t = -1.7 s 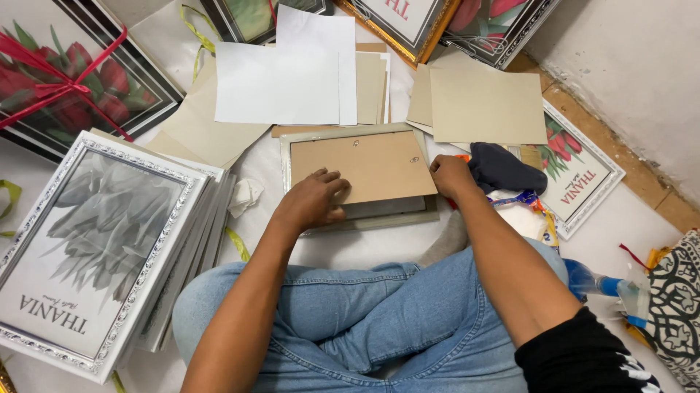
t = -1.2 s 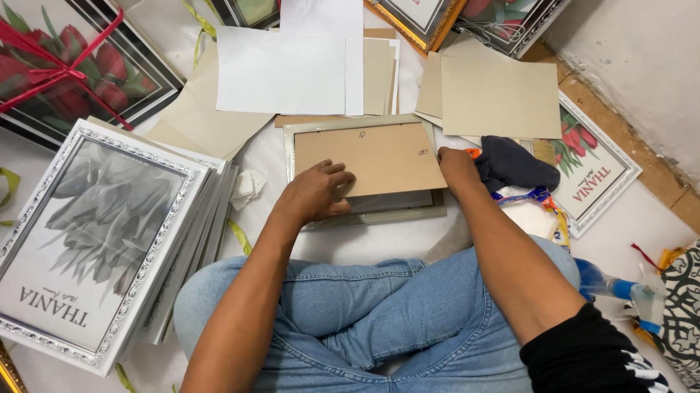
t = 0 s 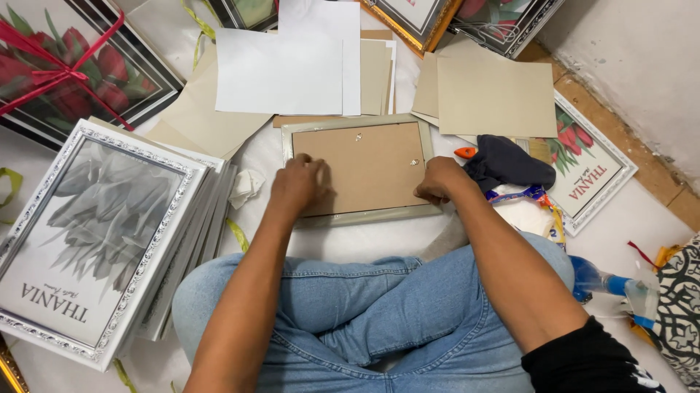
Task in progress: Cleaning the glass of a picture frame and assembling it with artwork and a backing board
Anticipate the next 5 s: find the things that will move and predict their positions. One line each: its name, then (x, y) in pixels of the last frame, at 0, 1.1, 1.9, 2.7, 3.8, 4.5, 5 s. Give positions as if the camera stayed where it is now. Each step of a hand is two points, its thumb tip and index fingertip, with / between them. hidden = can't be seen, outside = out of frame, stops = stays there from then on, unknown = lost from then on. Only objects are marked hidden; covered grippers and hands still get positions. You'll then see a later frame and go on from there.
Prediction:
left hand: (325, 194)/(321, 169) (319, 213)/(328, 171) (325, 215)/(330, 171) (320, 218)/(333, 181) (298, 195)/(301, 187) (301, 181)/(291, 187) (305, 176)/(297, 185)
right hand: (421, 200)/(430, 191) (338, 214)/(339, 233) (330, 209)/(326, 232) (412, 185)/(412, 169) (416, 187)/(413, 173) stops

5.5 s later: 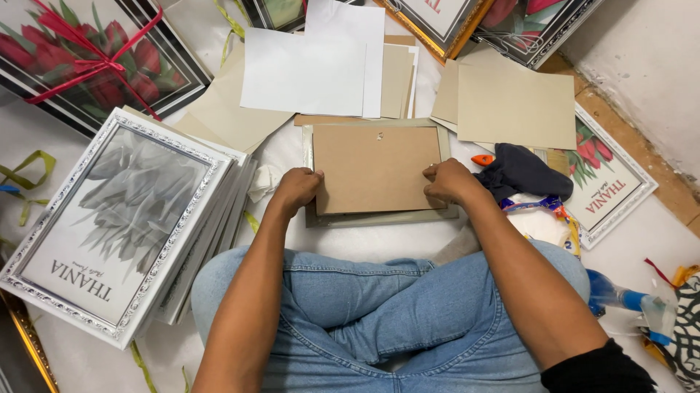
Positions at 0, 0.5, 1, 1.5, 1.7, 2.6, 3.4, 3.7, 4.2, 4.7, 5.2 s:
brown backing board: (378, 169) (381, 159) (437, 85) (432, 126) (433, 118) (383, 184) (385, 183) (386, 181) (384, 174) (381, 173) (378, 171)
left hand: (321, 173)/(319, 182) (319, 156)/(324, 161) (348, 196)/(359, 179) (307, 162)/(296, 157) (314, 175)/(299, 182) (302, 164)/(305, 179) (319, 177)/(313, 173) (360, 189)/(342, 157) (370, 216)/(378, 184) (368, 213)/(374, 183) (367, 218)/(372, 183)
right hand: (430, 192)/(426, 176) (440, 151)/(451, 145) (495, 120)/(501, 111) (502, 123)/(514, 108) (506, 122)/(520, 107) (439, 167)/(448, 153) (439, 172)/(451, 157) (436, 173)/(455, 162) (433, 165)/(460, 158) (438, 171)/(458, 161) (429, 205)/(452, 160)

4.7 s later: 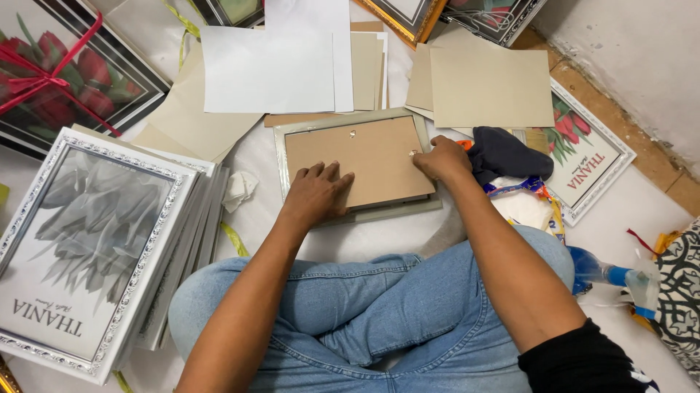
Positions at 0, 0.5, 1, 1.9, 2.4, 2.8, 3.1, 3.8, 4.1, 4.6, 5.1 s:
dark navy cloth: (509, 156) (509, 156) (509, 156) (509, 156) (509, 156) (509, 156) (509, 156) (514, 156) (513, 141) (422, 155) (466, 137)
paintbrush with orange-tipped handle: (495, 142) (495, 142) (495, 142) (495, 142) (495, 142) (495, 142) (495, 142) (492, 140) (491, 113) (499, 85) (399, 127)
left hand: (347, 208)/(350, 176) (347, 213)/(348, 176) (281, 190)/(278, 189) (287, 197)/(276, 190) (296, 191)/(286, 187) (298, 183)/(291, 190) (299, 181)/(293, 188) (302, 171)/(283, 163) (301, 166)/(280, 155) (300, 155)/(277, 138) (303, 160)/(282, 148)
right hand: (415, 158)/(435, 145) (408, 195)/(428, 146) (410, 199)/(427, 146) (415, 196)/(426, 145) (428, 167)/(419, 154) (426, 170)/(419, 159) (420, 166)/(417, 158) (457, 158)/(468, 144) (486, 109)/(492, 109) (504, 69)/(516, 53) (426, 87)/(434, 89)

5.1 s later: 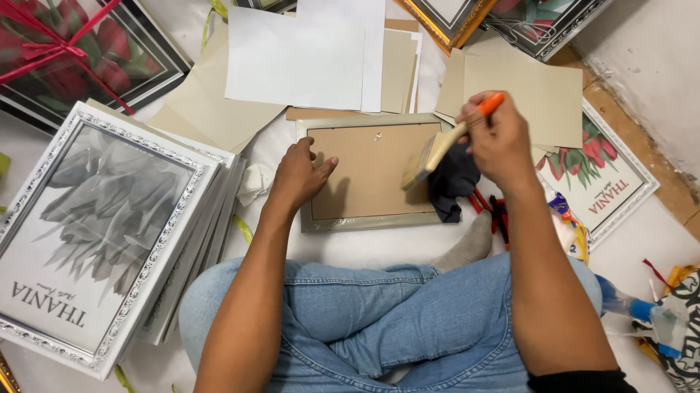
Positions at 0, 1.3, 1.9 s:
paintbrush with orange-tipped handle: (448, 140) (463, 165) (443, 155)
left hand: (332, 159)/(309, 143) (316, 199)/(296, 165) (309, 192)/(293, 158)
right hand: (477, 100)/(483, 102) (458, 170)/(454, 163) (439, 161)/(434, 150)

